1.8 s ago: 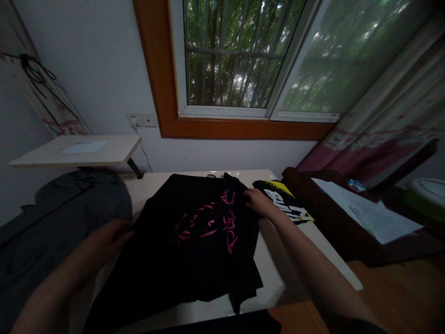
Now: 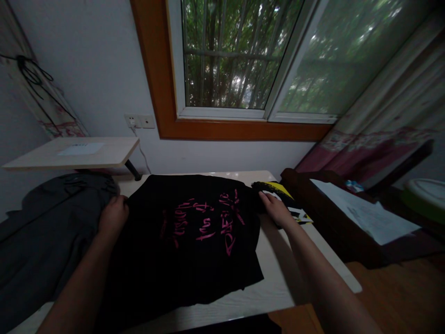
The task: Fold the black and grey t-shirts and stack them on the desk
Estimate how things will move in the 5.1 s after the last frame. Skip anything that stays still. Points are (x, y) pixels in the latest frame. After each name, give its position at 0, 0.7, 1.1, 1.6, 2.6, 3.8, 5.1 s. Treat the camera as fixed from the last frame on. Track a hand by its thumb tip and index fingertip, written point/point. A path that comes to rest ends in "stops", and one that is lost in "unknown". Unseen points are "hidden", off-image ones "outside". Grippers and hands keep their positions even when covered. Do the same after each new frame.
black t-shirt with pink lettering: (186, 239) (187, 237) (187, 237) (192, 236) (189, 238) (208, 248) (206, 236)
right hand: (260, 194)/(259, 198) (256, 196)/(252, 193) (256, 202)/(256, 203) (272, 162)/(275, 160) (253, 224)/(258, 213) (320, 241)/(319, 238) (249, 179)/(246, 177)

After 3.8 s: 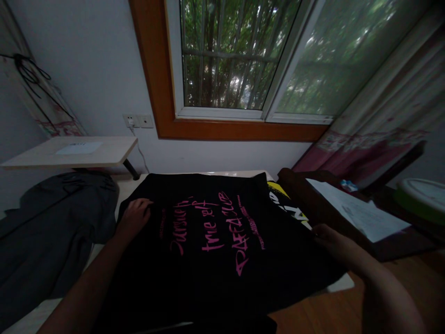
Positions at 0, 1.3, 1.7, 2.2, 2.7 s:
black t-shirt with pink lettering: (205, 246) (203, 234) (202, 230) (202, 231) (204, 236)
left hand: (149, 210)/(153, 204) (158, 177)/(157, 176) (147, 174)/(146, 173) (153, 191)/(153, 185) (131, 217)/(131, 206)
right hand: (313, 238)/(313, 236) (245, 178)/(243, 177) (239, 167)/(238, 165) (250, 183)/(249, 179) (272, 202)/(277, 199)

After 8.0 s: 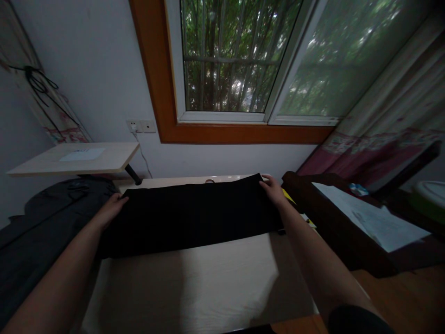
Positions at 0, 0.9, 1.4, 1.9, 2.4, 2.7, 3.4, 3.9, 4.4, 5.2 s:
black t-shirt with pink lettering: (195, 218) (195, 217) (201, 223) (206, 248) (201, 249) (200, 248) (200, 249) (199, 246) (200, 242) (202, 240)
left hand: (131, 196)/(128, 199) (132, 220)/(123, 203) unknown
right hand: (260, 181)/(262, 176) (271, 208)/(277, 199) (286, 213)/(289, 204) (301, 222)/(300, 212) (271, 196)/(268, 190) (268, 195)/(264, 188) (273, 192)/(271, 191) (273, 187)/(271, 187) (275, 184)/(272, 182) (242, 204)/(238, 195)

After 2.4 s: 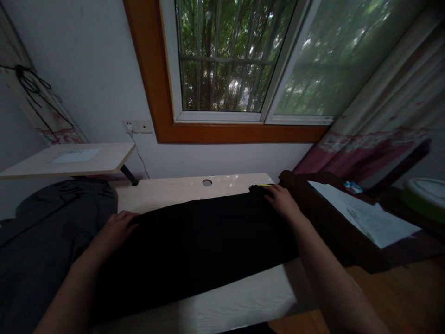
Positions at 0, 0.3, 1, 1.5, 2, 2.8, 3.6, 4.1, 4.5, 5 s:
left hand: (136, 224)/(139, 218) (131, 225)/(134, 216) (132, 228)/(134, 224) (130, 214)/(131, 214) (130, 208)/(129, 208) (180, 223)/(182, 209) (142, 221)/(141, 208) (192, 223)/(192, 209) (179, 223)/(179, 208) (147, 220)/(148, 208)
right hand: (267, 195)/(264, 189) (264, 194)/(261, 187) (269, 191)/(267, 190) (269, 186)/(267, 186) (271, 183)/(268, 181) (238, 204)/(235, 194) (263, 196)/(262, 187) (210, 215)/(207, 201) (215, 214)/(214, 201) (239, 204)/(235, 196)

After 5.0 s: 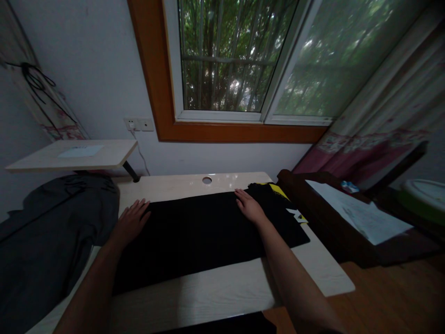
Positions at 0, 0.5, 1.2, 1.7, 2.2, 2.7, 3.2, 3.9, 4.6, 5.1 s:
black t-shirt with pink lettering: (198, 234) (198, 234) (198, 234) (198, 234) (199, 234) (196, 233) (186, 234) (187, 236) (188, 221) (188, 221)
left hand: (148, 214)/(149, 203) (147, 214)/(148, 204) (148, 214)/(149, 204) (147, 214)/(149, 204) (147, 214)/(149, 204) (147, 214)/(148, 204) (147, 214)/(148, 204) (133, 211)/(132, 202) (144, 198)/(144, 185) (164, 209)/(165, 199)
right hand: (238, 201)/(233, 193) (239, 200)/(235, 192) (253, 196)/(248, 189) (280, 213)/(284, 209) (282, 209)/(286, 216) (262, 200)/(261, 195) (222, 204)/(223, 206) (241, 204)/(243, 191) (239, 196)/(238, 190) (223, 214)/(220, 201)

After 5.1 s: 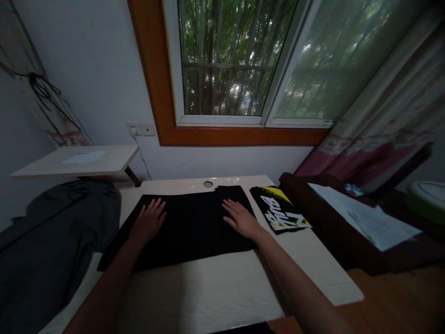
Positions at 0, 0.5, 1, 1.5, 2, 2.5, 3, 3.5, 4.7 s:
black t-shirt with pink lettering: (189, 226) (189, 226) (189, 226) (189, 226) (189, 227) (186, 229) (182, 227) (176, 230) (175, 231)
left hand: (165, 214)/(166, 204) (162, 215)/(164, 206) (162, 215)/(164, 206) (161, 216)/(164, 207) (162, 216)/(167, 211) (192, 204)/(185, 196) (180, 194)/(170, 181) (167, 208)/(160, 199) (165, 216)/(161, 198)
right hand: (225, 219)/(222, 206) (228, 215)/(223, 206) (229, 215)/(224, 208) (219, 215)/(223, 210) (222, 215)/(220, 208) (201, 233)/(195, 227) (222, 212)/(219, 205) (214, 239)/(211, 226) (217, 246)/(209, 231)

